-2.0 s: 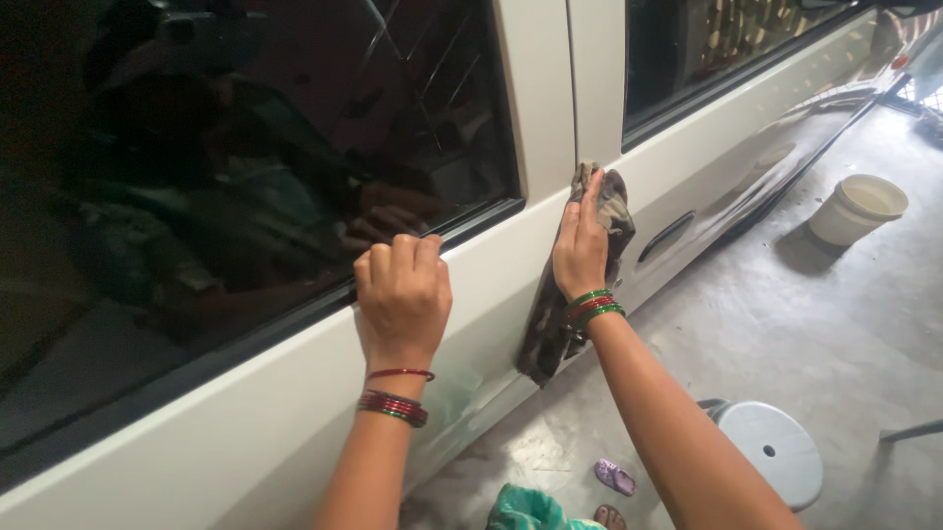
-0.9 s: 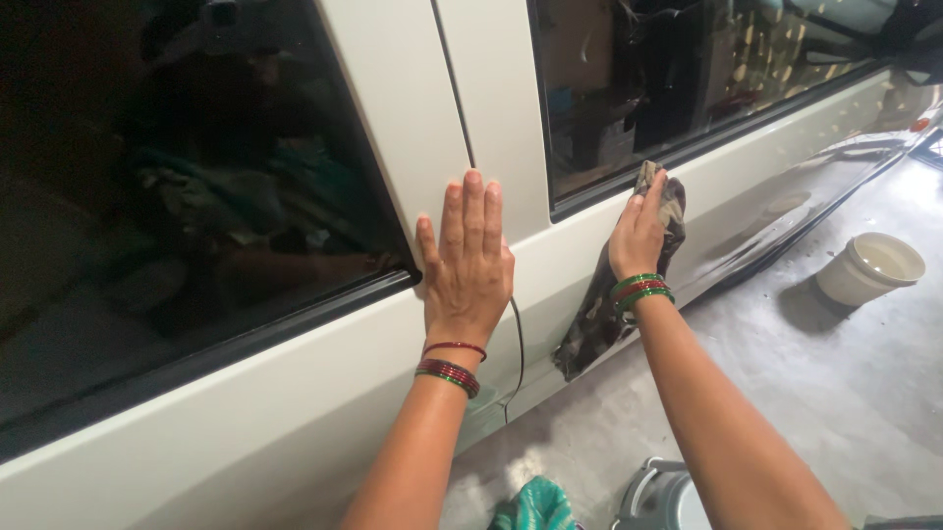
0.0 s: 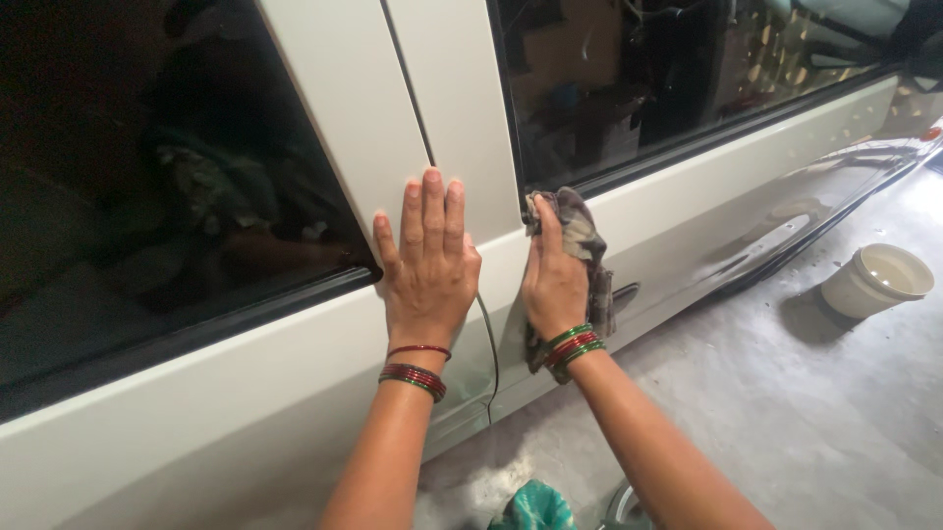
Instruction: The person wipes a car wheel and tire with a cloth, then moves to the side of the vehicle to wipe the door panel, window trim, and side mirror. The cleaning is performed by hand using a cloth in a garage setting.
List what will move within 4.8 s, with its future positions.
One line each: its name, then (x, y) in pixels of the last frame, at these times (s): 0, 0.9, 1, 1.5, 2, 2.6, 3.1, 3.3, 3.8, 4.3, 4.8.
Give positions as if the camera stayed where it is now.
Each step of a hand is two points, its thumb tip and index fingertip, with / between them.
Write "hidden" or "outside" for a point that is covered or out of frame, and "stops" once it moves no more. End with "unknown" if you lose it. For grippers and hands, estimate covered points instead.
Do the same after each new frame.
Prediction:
grey-brown checkered cloth: (586, 265) (640, 238) (645, 239) (657, 240) (603, 264) (619, 260) (660, 249) (665, 251) (601, 279) (567, 290) (581, 290)
left hand: (462, 238)/(452, 181) (468, 234)/(459, 178) (468, 235)/(459, 179) (466, 236)/(457, 182) (466, 243)/(454, 187) (468, 243)/(459, 189) (469, 243)/(460, 190) (468, 245)/(459, 190) (462, 250)/(452, 195) (450, 261)/(436, 207) (432, 263)/(418, 210)
right hand: (535, 238)/(540, 195) (639, 190)/(636, 152) (651, 187)/(649, 149) (621, 203)/(630, 159) (547, 239)/(549, 197) (612, 216)/(618, 172) (663, 191)/(676, 152) (646, 202)/(664, 161) (552, 262)/(566, 221) (550, 254)/(553, 227) (584, 231)/(595, 197)

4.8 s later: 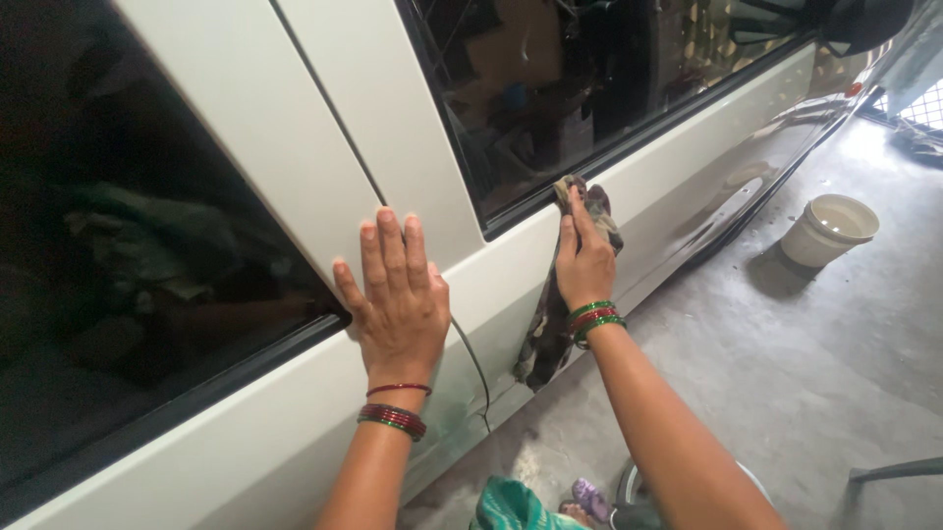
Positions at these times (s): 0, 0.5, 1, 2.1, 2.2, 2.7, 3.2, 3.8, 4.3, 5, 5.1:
grey-brown checkered cloth: (572, 277) (593, 267) (603, 255) (614, 232) (618, 230) (641, 216) (631, 211) (598, 236) (617, 229) (629, 224) (625, 224)
left hand: (427, 269)/(410, 217) (381, 297)/(356, 246) (493, 269)/(481, 215) (500, 248)/(485, 205) (500, 248)/(485, 205) (494, 249)/(480, 208) (495, 253)/(482, 208) (489, 260)/(472, 218) (488, 260)/(470, 218) (498, 256)/(478, 212) (500, 256)/(478, 212)
right hand: (567, 220)/(575, 186) (591, 204)/(602, 173) (600, 202)/(617, 166) (613, 176)/(616, 148) (620, 170)/(625, 143) (642, 154)/(645, 132) (591, 197)/(597, 166) (571, 209)/(580, 170) (614, 169)/(627, 138) (603, 187)/(613, 155) (594, 194)/(606, 160)

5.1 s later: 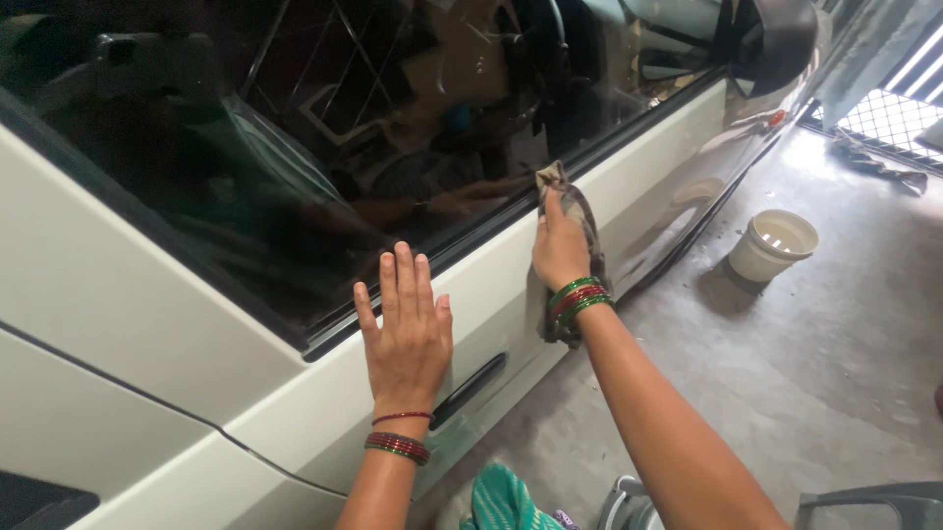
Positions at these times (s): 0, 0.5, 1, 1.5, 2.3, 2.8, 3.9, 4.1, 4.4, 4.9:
grey-brown checkered cloth: (575, 250) (572, 248) (586, 253) (622, 245) (646, 224) (648, 211) (655, 200) (658, 191) (635, 216) (618, 237)
left hand: (443, 299)/(417, 255) (457, 291)/(448, 253) (538, 254)/(547, 214) (578, 233)/(591, 194) (575, 237)/(585, 200) (559, 230)/(572, 194) (551, 234)/(559, 196) (546, 239)/(554, 198) (541, 243)/(551, 206) (589, 214)/(599, 179)
right hand: (543, 220)/(554, 185) (557, 203)/(574, 161) (583, 194)/(595, 161) (618, 184)/(629, 153) (642, 164)/(654, 135) (631, 172)/(639, 139) (650, 142)/(663, 115) (631, 163)/(637, 134) (592, 206)/(600, 171) (580, 242)/(594, 198)

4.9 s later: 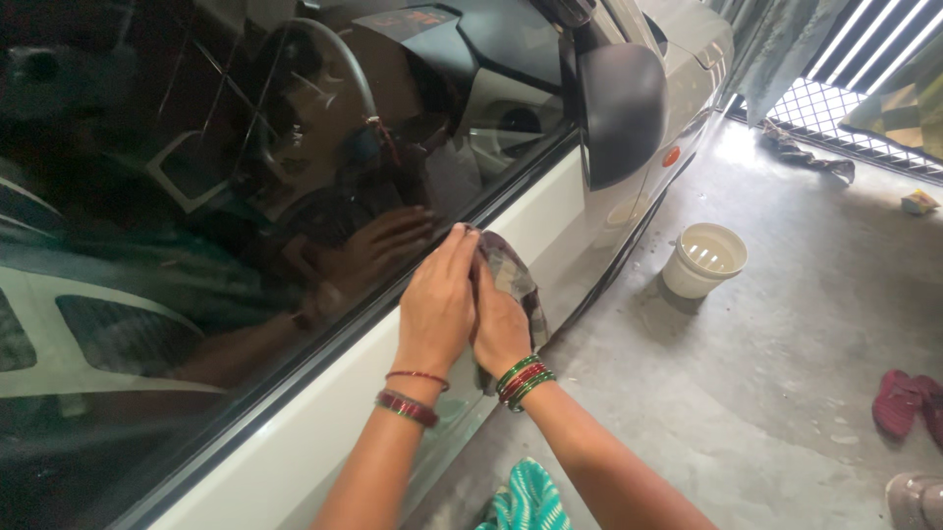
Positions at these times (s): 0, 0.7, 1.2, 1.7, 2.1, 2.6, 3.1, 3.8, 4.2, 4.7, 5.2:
grey-brown checkered cloth: (511, 287) (543, 268) (549, 262) (532, 285) (537, 281) (559, 271) (551, 291) (519, 316) (542, 295) (567, 281) (639, 214)
left hand: (464, 273)/(469, 234) (464, 267)/(475, 225) (471, 267)/(480, 224) (479, 263)/(481, 224) (482, 260)/(484, 228) (484, 259)/(485, 228) (494, 262)/(487, 229) (503, 271)/(487, 236) (501, 276)/(484, 241) (564, 207)/(540, 163) (616, 102)/(584, 65)
right hand: (471, 295)/(481, 245) (538, 214)/(546, 180) (533, 231)/(535, 197) (501, 272)/(505, 233) (531, 239)/(537, 203) (560, 210)/(572, 176) (554, 253)/(569, 226) (482, 320)/(486, 285) (543, 251)/(555, 212) (584, 234)/(586, 215) (656, 188)/(664, 178)

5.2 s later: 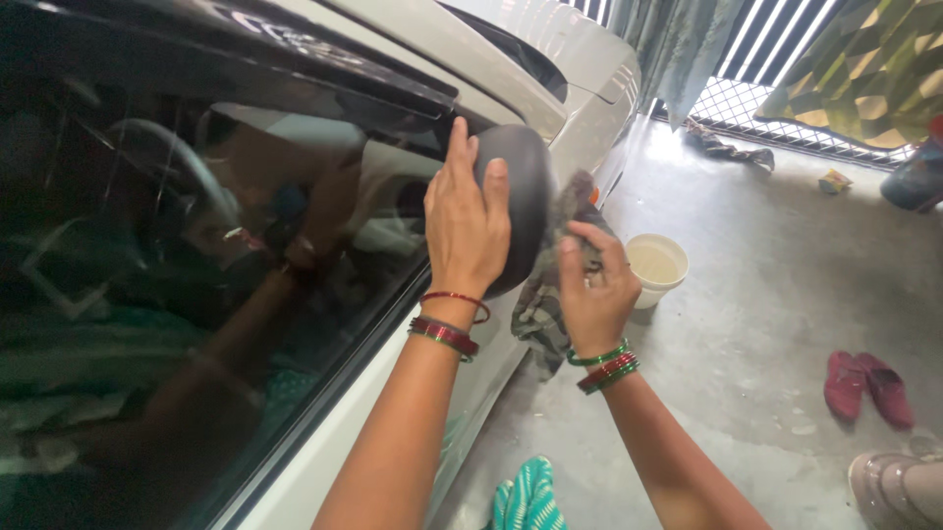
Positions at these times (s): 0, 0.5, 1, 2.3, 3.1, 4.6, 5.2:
grey-brown checkered cloth: (553, 280) (514, 235) (549, 247) (520, 227) (543, 239) (553, 207) (509, 88)
left hand: (498, 166)/(457, 122) (486, 176)/(444, 127) (485, 177)/(441, 128) (476, 182)/(438, 140) (520, 160)/(489, 146) (523, 151)/(490, 143) (473, 133)/(466, 112)
right hand: (567, 249)/(574, 235) (491, 199)/(486, 175) (534, 120)/(517, 115) (490, 141)/(473, 136) (555, 218)/(555, 193) (545, 125)/(532, 134) (453, 64)/(453, 32)

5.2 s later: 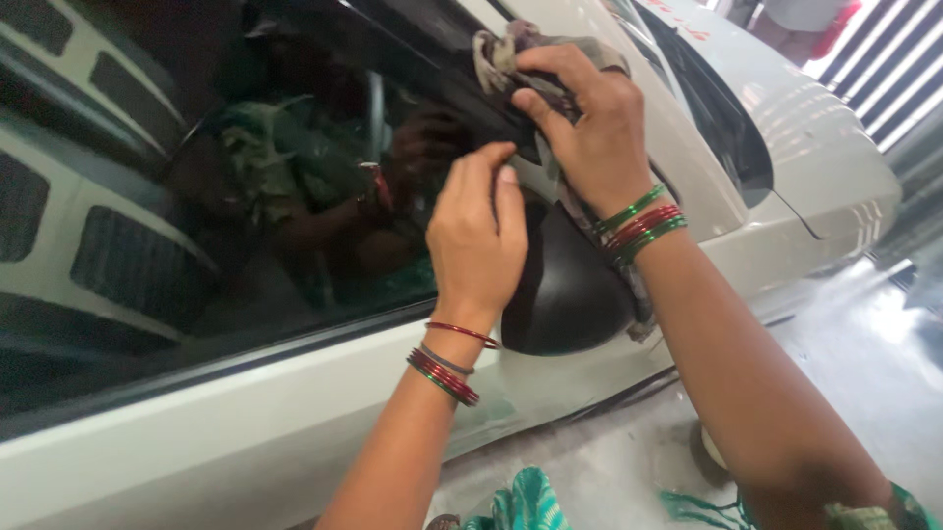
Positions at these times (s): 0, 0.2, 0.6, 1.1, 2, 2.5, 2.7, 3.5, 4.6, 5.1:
grey-brown checkered cloth: (572, 140) (583, 168) (570, 182) (516, 148) (538, 160) (395, 56) (438, 95) (341, 1) (450, 88) (302, 10)
left hand: (505, 172)/(508, 148) (424, 140)/(417, 109) (305, 24)/outside outside (265, 16)/outside (248, 13)/outside (249, 21)/outside (279, 42)/outside (295, 43)/outside (267, 44)/outside
right hand: (518, 94)/(528, 62) (537, 124)/(546, 97) (523, 137)/(525, 110) (463, 141)/(455, 81) (513, 158)/(464, 111) (338, 36)/outside (398, 83)/(349, 30) outside (417, 76)/(382, 27) outside

